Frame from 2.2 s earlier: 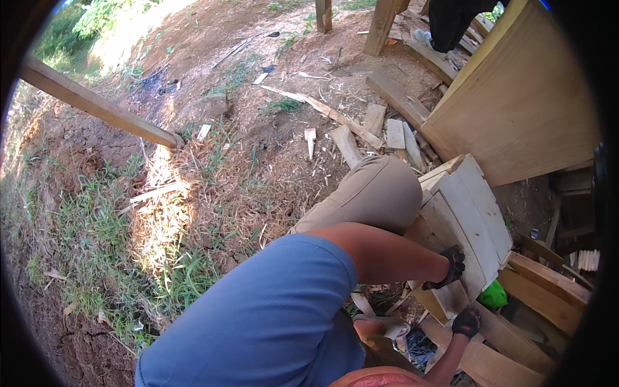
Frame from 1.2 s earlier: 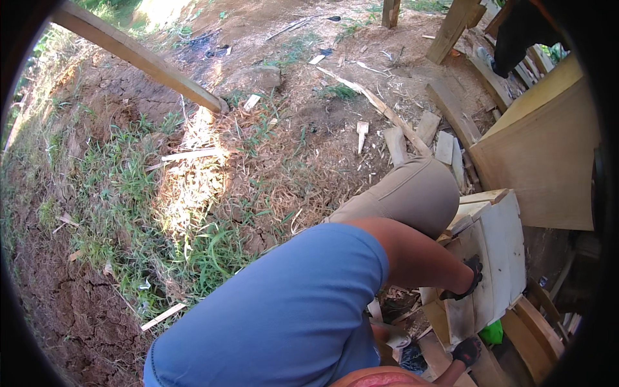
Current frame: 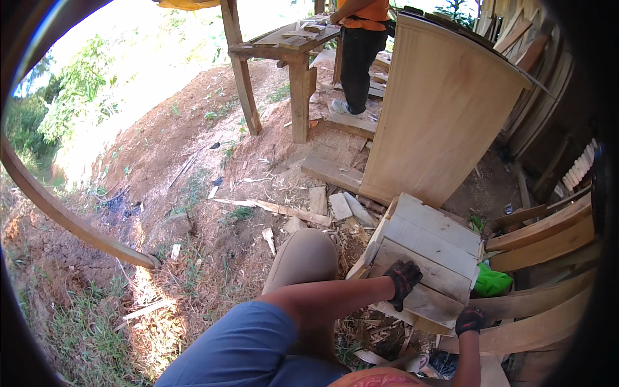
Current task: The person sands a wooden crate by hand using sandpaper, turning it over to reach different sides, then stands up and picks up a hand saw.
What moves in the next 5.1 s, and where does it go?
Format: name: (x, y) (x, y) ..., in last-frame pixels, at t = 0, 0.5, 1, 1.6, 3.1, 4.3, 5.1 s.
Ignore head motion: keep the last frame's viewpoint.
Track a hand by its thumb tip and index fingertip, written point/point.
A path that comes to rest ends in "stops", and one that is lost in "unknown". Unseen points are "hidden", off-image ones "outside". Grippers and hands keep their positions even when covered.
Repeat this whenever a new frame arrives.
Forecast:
left hand: (398, 309)/(419, 272) (395, 308)/(416, 272) (398, 298)/(415, 263) (406, 293)/(419, 266) (408, 260)/(409, 256) (408, 320)/(408, 315) (407, 315)/(411, 308)
right hand: (466, 313)/(470, 311) (463, 312)/(464, 311) (460, 308)/(461, 308) (457, 306)/(456, 307) (476, 337)/(479, 329) (466, 316)/(468, 314) (467, 314)/(467, 314)

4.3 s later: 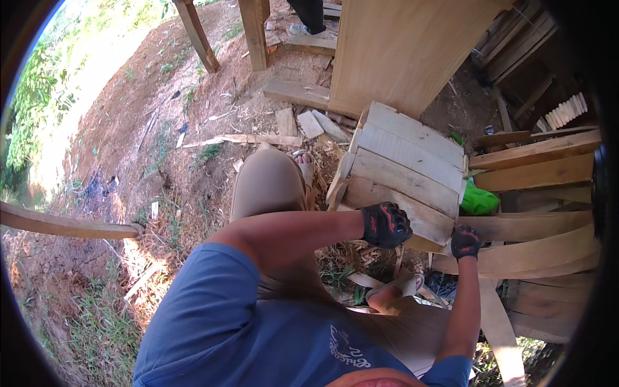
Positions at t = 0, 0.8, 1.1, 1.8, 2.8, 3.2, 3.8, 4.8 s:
piece of sandpaper: hidden hidden hidden (456, 223) (462, 216) (454, 209) (464, 192) (458, 212)
left hand: (399, 237)/(397, 231) (397, 232)/(400, 224) (398, 229)/(399, 223) (397, 258)/(400, 254) (405, 209)/(407, 192) (421, 226)/(427, 211) (423, 227)/(430, 213) (418, 225)/(424, 214)
right hand: (458, 234)/(459, 232) (459, 232)/(459, 232) (459, 231)/(460, 230) (454, 229)/(455, 228) (461, 223)/(463, 217) (452, 216)/(452, 215) (462, 210)/(468, 196) (460, 217)/(459, 207)

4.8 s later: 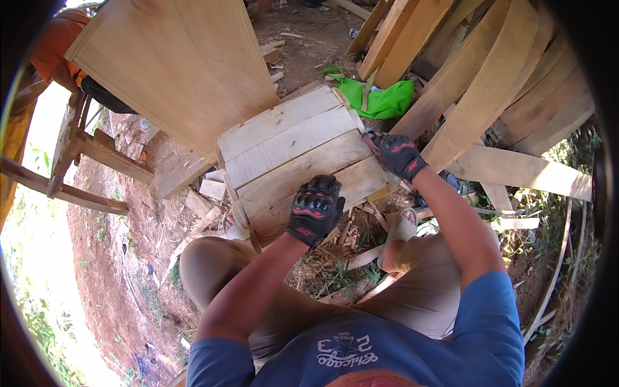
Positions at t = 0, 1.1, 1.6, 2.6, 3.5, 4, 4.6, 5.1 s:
slatted wooden crate: (302, 163) (301, 166) (302, 164) (297, 161) (287, 171) stops
piece of sandpaper: (371, 141) (383, 149) (376, 128) (377, 166) hidden hidden hidden hidden
left hand: (340, 199)/(336, 184) (341, 202)/(336, 188) (342, 201)/(340, 189) (343, 177)/(340, 165) (327, 114)/(319, 101) (332, 108)/(325, 101) (329, 104)/(323, 104) (325, 104)/(321, 103)
right hand: (377, 144)/(368, 136) (387, 155)/(391, 158) (385, 134)/(376, 122) (390, 169)/(389, 166) (368, 185)/(361, 180) (380, 190)/(371, 185) (386, 190)/(376, 186) (387, 192)/(378, 187)

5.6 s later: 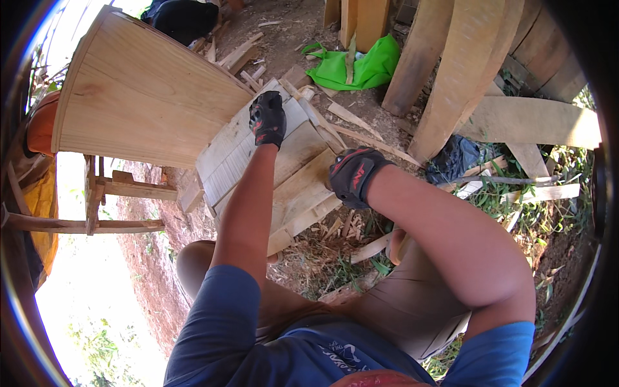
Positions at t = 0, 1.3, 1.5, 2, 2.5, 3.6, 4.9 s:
slatted wooden crate: (277, 170) (272, 164) (273, 164) (274, 165) (273, 166) (257, 171) (255, 172)
piece of sandpaper: hidden (329, 181) (331, 182) (330, 181) (329, 183) (335, 119) (305, 70)
left hand: (279, 97)/(277, 96) (281, 98)/(273, 116) (277, 98)/(273, 115) (279, 98)/(273, 107) (213, 103)/(218, 117) (313, 213)/(297, 179) (315, 211)/(303, 177)
right hand: (352, 190)/(346, 184) (354, 188)/(347, 183) (354, 189)/(346, 182) (355, 188)/(346, 181) (351, 189)/(343, 182) (344, 122)/(346, 113) (302, 83)/(309, 71)

